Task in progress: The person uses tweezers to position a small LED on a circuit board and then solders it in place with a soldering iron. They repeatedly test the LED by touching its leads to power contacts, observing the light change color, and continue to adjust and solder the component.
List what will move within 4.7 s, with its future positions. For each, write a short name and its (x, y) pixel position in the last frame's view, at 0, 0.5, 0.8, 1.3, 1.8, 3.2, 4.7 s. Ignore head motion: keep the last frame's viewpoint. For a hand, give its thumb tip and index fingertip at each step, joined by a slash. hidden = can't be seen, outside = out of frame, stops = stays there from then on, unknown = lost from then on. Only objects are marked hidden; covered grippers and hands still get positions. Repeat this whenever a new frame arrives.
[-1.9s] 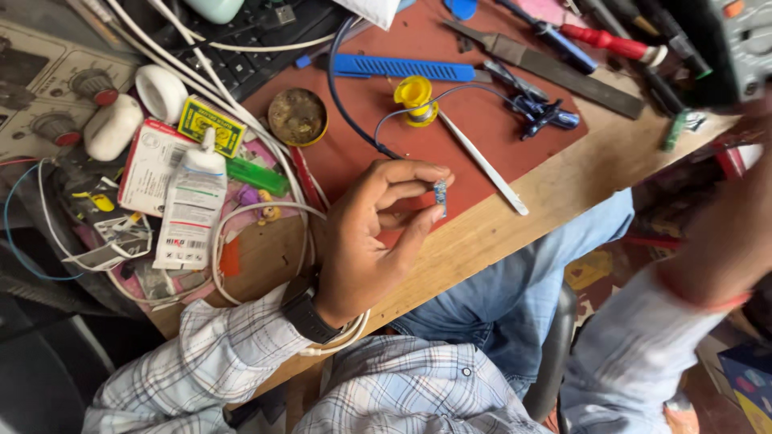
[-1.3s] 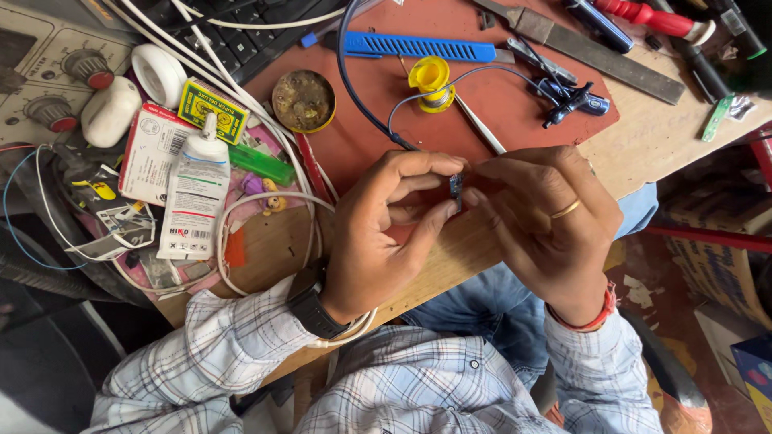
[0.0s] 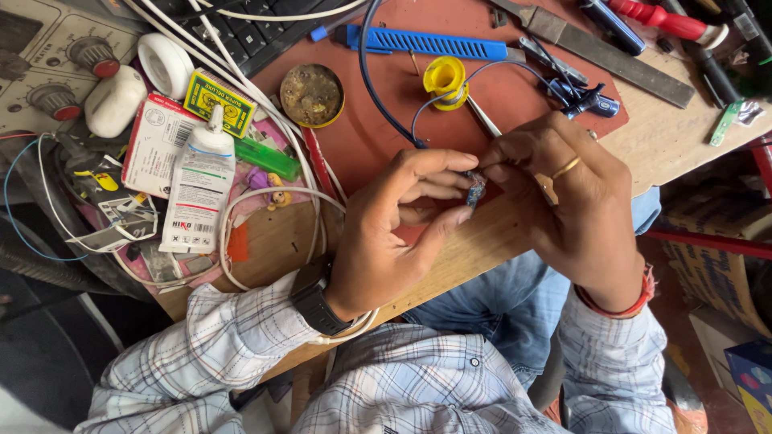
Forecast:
metal tweezers: (485, 119) (485, 119) (485, 119) (485, 119) (618, 179) (505, 247) (506, 246)
left hand: (464, 214)/(465, 159) (465, 218)/(470, 167) (465, 215)/(476, 174) (468, 215)/(482, 171) (471, 214)/(475, 164) (460, 205)/(464, 167) (461, 205)/(465, 169)
right hand: (498, 166)/(503, 154) (498, 155)/(499, 144) (562, 157)/(572, 144) (539, 183)/(563, 182) (632, 208)/(650, 200) (483, 231)/(502, 230) (483, 226)/(502, 226)

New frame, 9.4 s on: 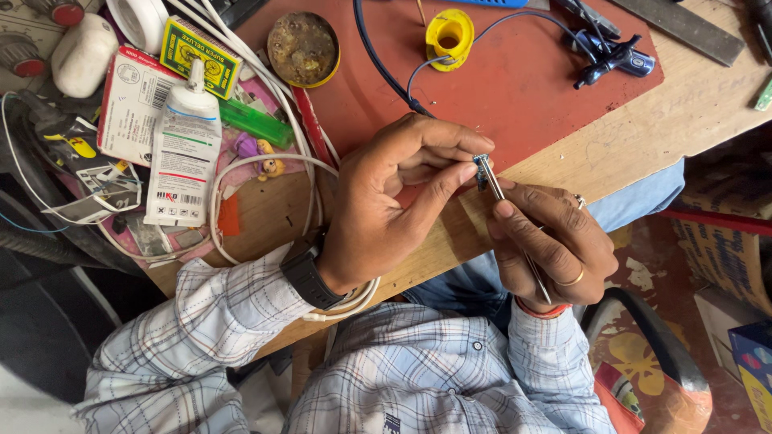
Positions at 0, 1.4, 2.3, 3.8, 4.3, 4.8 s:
metal tweezers: (516, 230) (515, 229) (636, 196) (536, 120) stops
dark blue earphone cable: (374, 61) (372, 61) (371, 57) (385, 49) (369, 47) (374, 52)
left hand: (465, 172)/(470, 149) (466, 169)/(472, 140) (465, 168)/(472, 133) (477, 164)/(491, 130) (463, 164)/(476, 129) (469, 173)/(410, 50)
right hand: (491, 211)/(508, 203) (497, 206)/(509, 201) (597, 158)/(617, 156) unknown

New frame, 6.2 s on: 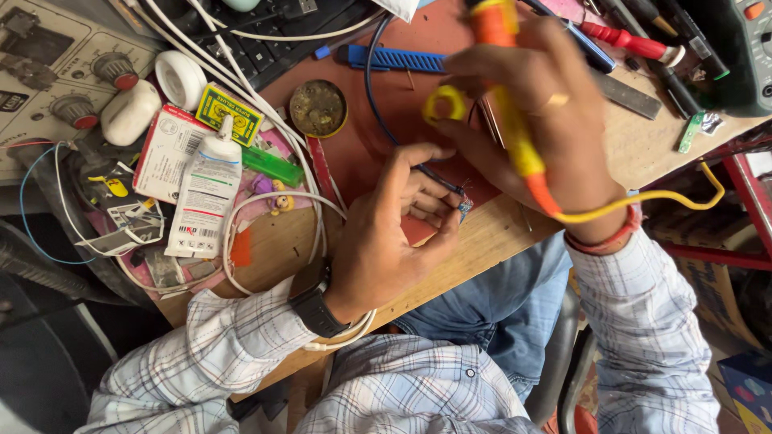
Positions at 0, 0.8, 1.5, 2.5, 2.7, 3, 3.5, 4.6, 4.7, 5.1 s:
small blue circuit board: (463, 210) (457, 198) (453, 203) (454, 206) (452, 209) (441, 208) (437, 211) (441, 210) stops
metal tweezers: (492, 123) (492, 123) (499, 162) (505, 161) stops
yellow and orange soldering iron: (501, 54) (624, 206) (592, 195) (624, 248) (667, 285) (635, 266) (595, 249) (596, 247) (596, 247) (622, 261)
yellow solder spool: (444, 106) (472, 174) stops
dark blue earphone cable: (376, 113) (369, 111) (363, 109) (364, 112) (366, 114) (355, 113) (351, 113) (354, 115) stops
left hand: (457, 218)/(444, 150) (448, 205)/(463, 154) (443, 202)/(459, 166) (445, 203)/(461, 176) (445, 205)/(462, 177) (433, 206)/(450, 178) (427, 209)/(443, 179) (432, 208)/(448, 177) (432, 207)/(447, 177) (433, 205)/(451, 169)
right hand: (449, 115)/(469, 68) (579, 259)/(614, 222) (526, 197)/(557, 201) (584, 293)/(627, 248) (685, 329)/(671, 276) (681, 324)/(648, 264) (646, 288)/(621, 235) (642, 286)/(629, 243) (643, 285)/(629, 241) (675, 304)/(648, 253)

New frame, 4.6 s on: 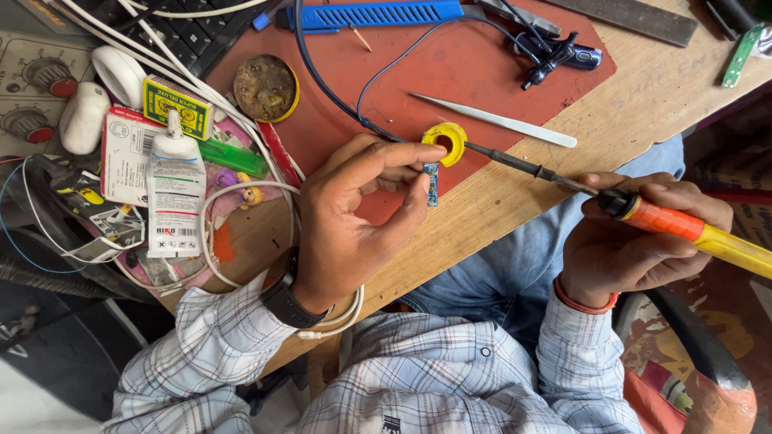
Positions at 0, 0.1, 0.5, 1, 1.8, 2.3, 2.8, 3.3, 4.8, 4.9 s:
small blue circuit board: (431, 183) (431, 183) (434, 179) (435, 165) (439, 170) stops
yellow and orange soldering iron: (627, 209) (628, 208) (662, 222) (616, 240) (615, 244) (619, 243) (617, 243) (621, 241) stops
dark blue earphone cable: (320, 86) (319, 85) (324, 87) (323, 92) (332, 98) stops
left hand: (422, 182)/(434, 145) (422, 181)/(434, 145) (422, 179)/(436, 137) (427, 175)/(415, 147) (432, 178)/(421, 157) stops
right hand: (683, 252)/(670, 200) (685, 251)/(670, 199) (729, 270)/(696, 211) (672, 289)/(649, 222) (631, 281)/(671, 257) (652, 286)/(643, 234) (658, 288)/(641, 231) (641, 275)/(676, 238) (623, 260)/(672, 274) (630, 269)/(676, 271)

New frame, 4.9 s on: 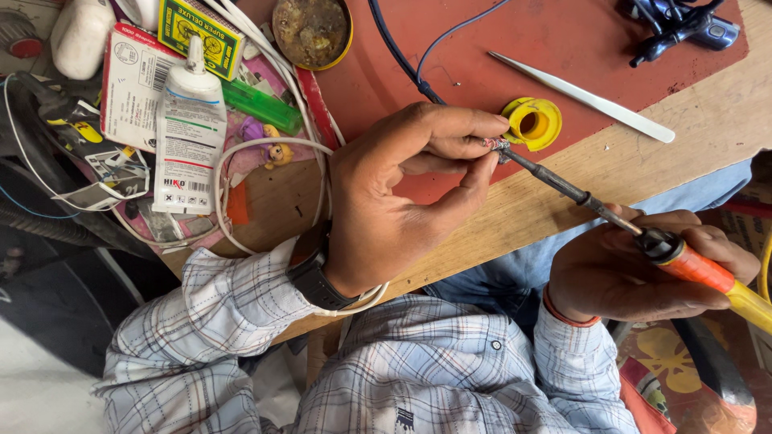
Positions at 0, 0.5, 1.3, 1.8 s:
right hand: (663, 277)/(723, 286) (650, 245)/(730, 292) (659, 239)/(732, 297) (658, 256)/(740, 292)

